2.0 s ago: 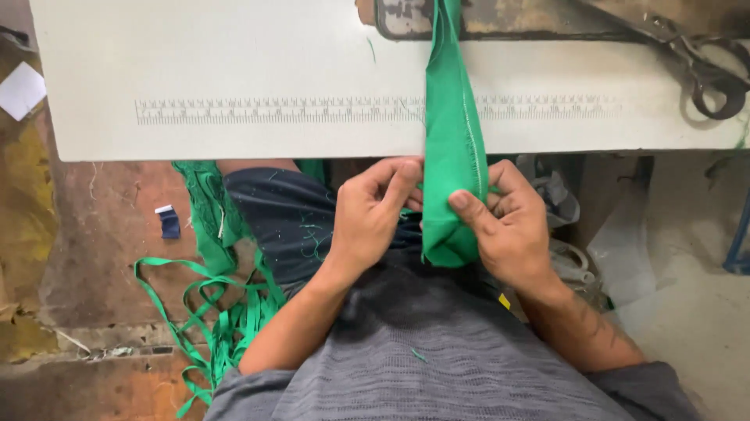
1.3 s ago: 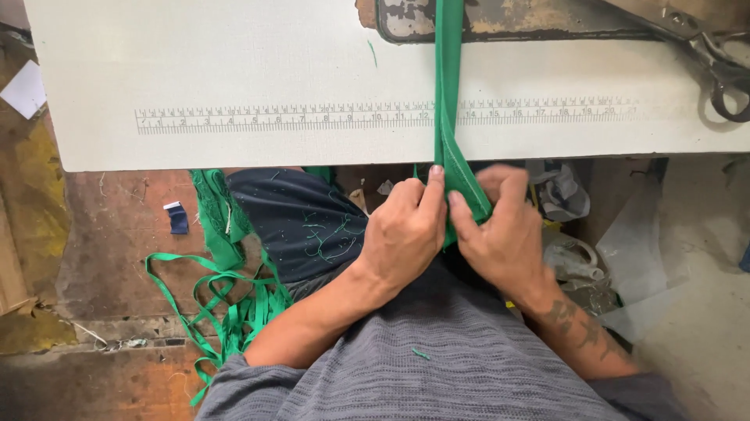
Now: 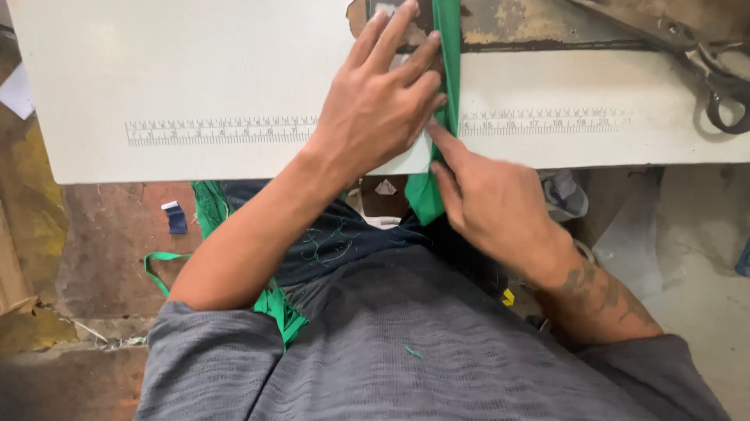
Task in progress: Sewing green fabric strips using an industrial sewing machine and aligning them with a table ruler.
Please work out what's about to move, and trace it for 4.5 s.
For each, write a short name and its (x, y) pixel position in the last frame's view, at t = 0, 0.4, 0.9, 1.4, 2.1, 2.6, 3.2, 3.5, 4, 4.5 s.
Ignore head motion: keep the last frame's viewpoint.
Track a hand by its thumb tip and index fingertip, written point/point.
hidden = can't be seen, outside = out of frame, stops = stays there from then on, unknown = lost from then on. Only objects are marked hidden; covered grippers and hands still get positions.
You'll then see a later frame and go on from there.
long green fabric strip: (446, 105) (447, 128) (443, 133) (443, 128) (443, 77) (444, 55) (443, 73) (460, 127) (454, 138) (453, 109)
left hand: (448, 104)/(432, 82) (444, 146)/(432, 109) (445, 152)/(436, 102) (443, 152)/(428, 113) (436, 159)/(433, 127) (431, 114)/(419, 75) (459, 184)/(415, 169) (486, 273)/(460, 258) (435, 179)/(427, 156) (440, 198)/(435, 192)
right hand: (437, 172)/(430, 128) (448, 250)/(459, 244) (453, 254)/(465, 246) (448, 239)/(452, 227) (430, 163)/(429, 86) (429, 99)/(431, 15) (488, 72)/(497, 44) (451, 193)/(464, 170) (475, 192)/(475, 205) (468, 181)/(439, 121)

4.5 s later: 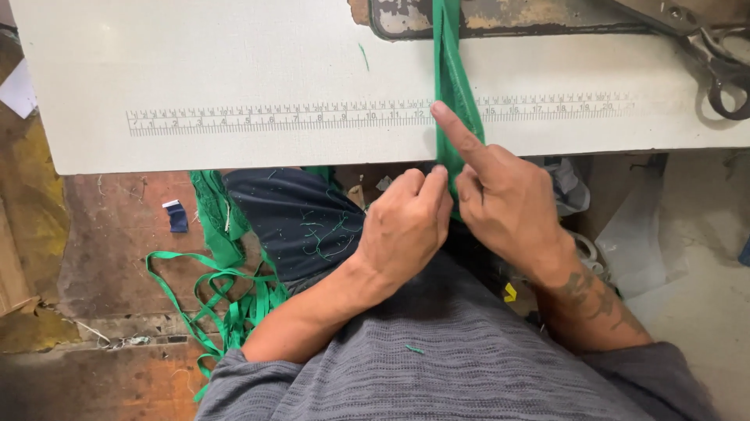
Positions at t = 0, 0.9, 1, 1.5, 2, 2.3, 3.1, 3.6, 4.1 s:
long green fabric strip: (456, 99) (453, 108) (452, 106) (455, 110) (447, 108) (450, 98) (445, 43) (446, 69) (451, 126)
left hand: (443, 190)/(438, 184) (433, 183)/(430, 207) (434, 185)/(430, 206) (449, 105)/(445, 60) (442, 144)/(425, 116) (441, 143)/(436, 102) (435, 84)/(424, 55) (463, 186)/(424, 160) (431, 177)/(416, 162)
right hand: (471, 172)/(442, 112) (469, 180)/(434, 117) (467, 180)/(433, 121) (462, 183)/(429, 128) (436, 212)/(455, 175) (442, 132)/(436, 63) (436, 74)/outside (485, 86)/(497, 62) (477, 184)/(481, 180)

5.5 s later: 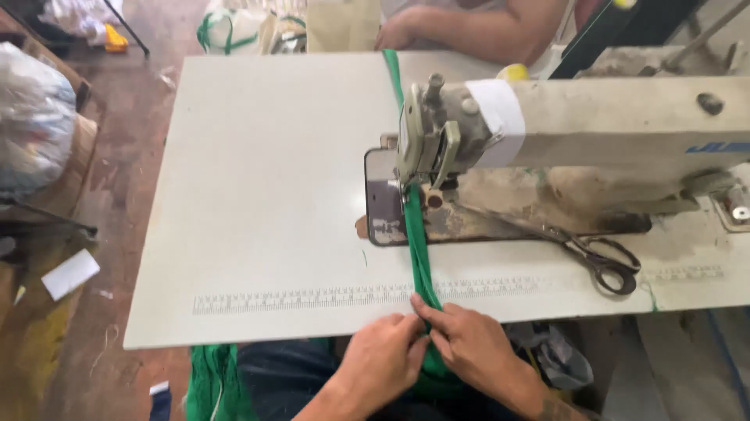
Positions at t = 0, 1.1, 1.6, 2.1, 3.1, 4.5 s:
long green fabric strip: (418, 251) (421, 277) (413, 247) (416, 267) (416, 264) (421, 280)
left hand: (422, 336)/(415, 339) (420, 302)/(408, 281) (412, 293)/(415, 268) (426, 292)/(413, 283) (430, 289)/(412, 286) (407, 297)/(414, 275)
right hand: (433, 334)/(413, 303) (421, 287)/(414, 237) (411, 290)/(403, 243) (414, 289)/(405, 252) (412, 284)/(403, 244) (425, 293)/(416, 246)

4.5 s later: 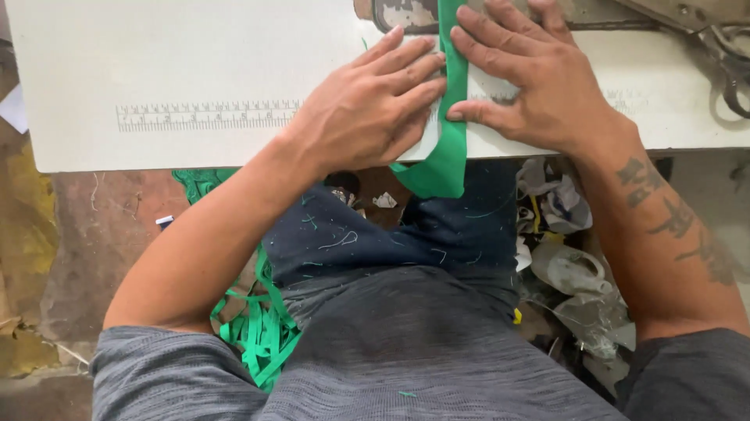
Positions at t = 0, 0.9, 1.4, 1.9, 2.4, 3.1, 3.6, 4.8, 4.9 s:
long green fabric strip: (454, 94) (452, 90) (451, 68) (452, 39) (465, 119) (451, 106) (453, 107) (454, 77) (454, 75)
left hand: (430, 118)/(445, 83) (434, 116)/(448, 78) (432, 103)/(442, 70) (495, 103)/(458, 73) (505, 250)/(466, 233) (441, 175)/(436, 154) (439, 178)/(448, 160) (437, 145)/(452, 104) (438, 138)/(453, 89)
right hand: (454, 115)/(453, 35) (444, 116)/(446, 32) (445, 111)/(442, 20) (461, 50)/outside (480, 161)/(495, 157) (467, 171)/(483, 169) (475, 143)/(487, 108) (445, 167)/(443, 68) (447, 152)/(445, 51)

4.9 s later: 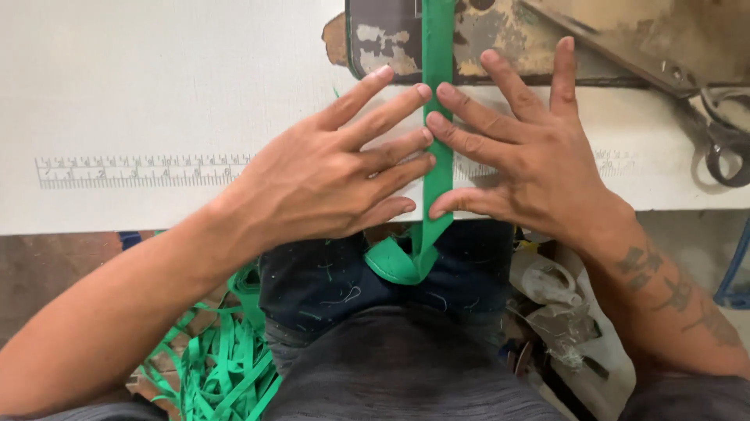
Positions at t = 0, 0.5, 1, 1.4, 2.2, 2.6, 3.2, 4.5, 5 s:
long green fabric strip: (438, 140) (436, 98) (435, 145) (442, 190) (437, 179) (436, 182) (439, 170) (435, 122) (431, 195)
left hand: (420, 212)/(437, 156) (412, 140)/(433, 80) (441, 253)/(408, 211) (444, 300)/(419, 274) (422, 251)/(425, 233) (417, 248)/(423, 232) (414, 252)/(417, 245) (440, 152)/(428, 74) (437, 321)/(433, 334)
right hand: (429, 217)/(429, 116) (432, 147)/(426, 42) (443, 125)/(470, 39) (459, 238)/(471, 231) (446, 248)/(457, 253) (447, 148)/(463, 59) (432, 181)/(423, 117) (439, 88)/(428, 25) (424, 275)/(463, 227)

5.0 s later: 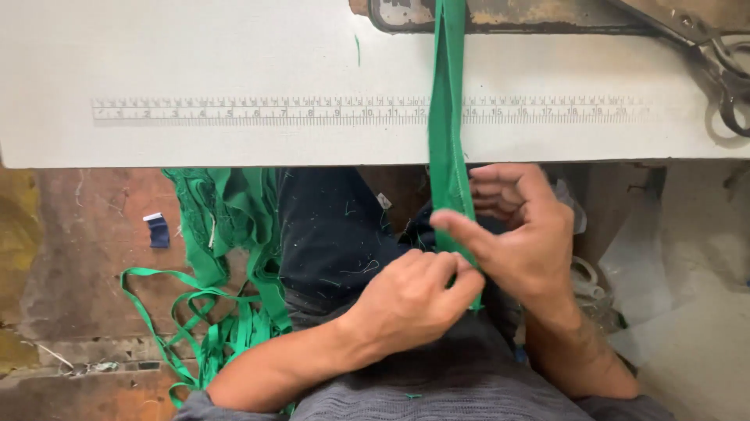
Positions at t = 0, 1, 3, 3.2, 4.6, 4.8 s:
long green fabric strip: (446, 140) (453, 132) (451, 146) (449, 127) (442, 80) (449, 91)
left hand: (452, 266)/(449, 280) (448, 197)/(446, 187) (422, 133)/(447, 101) (416, 132)/(441, 96) (469, 128)/(422, 79) (462, 180)/(447, 177)
right hand: (440, 215)/(478, 172) (461, 194)/(482, 179) (459, 232)/(488, 198) (447, 98)/(455, 11) (444, 63)/outside (499, 100)/(511, 57)

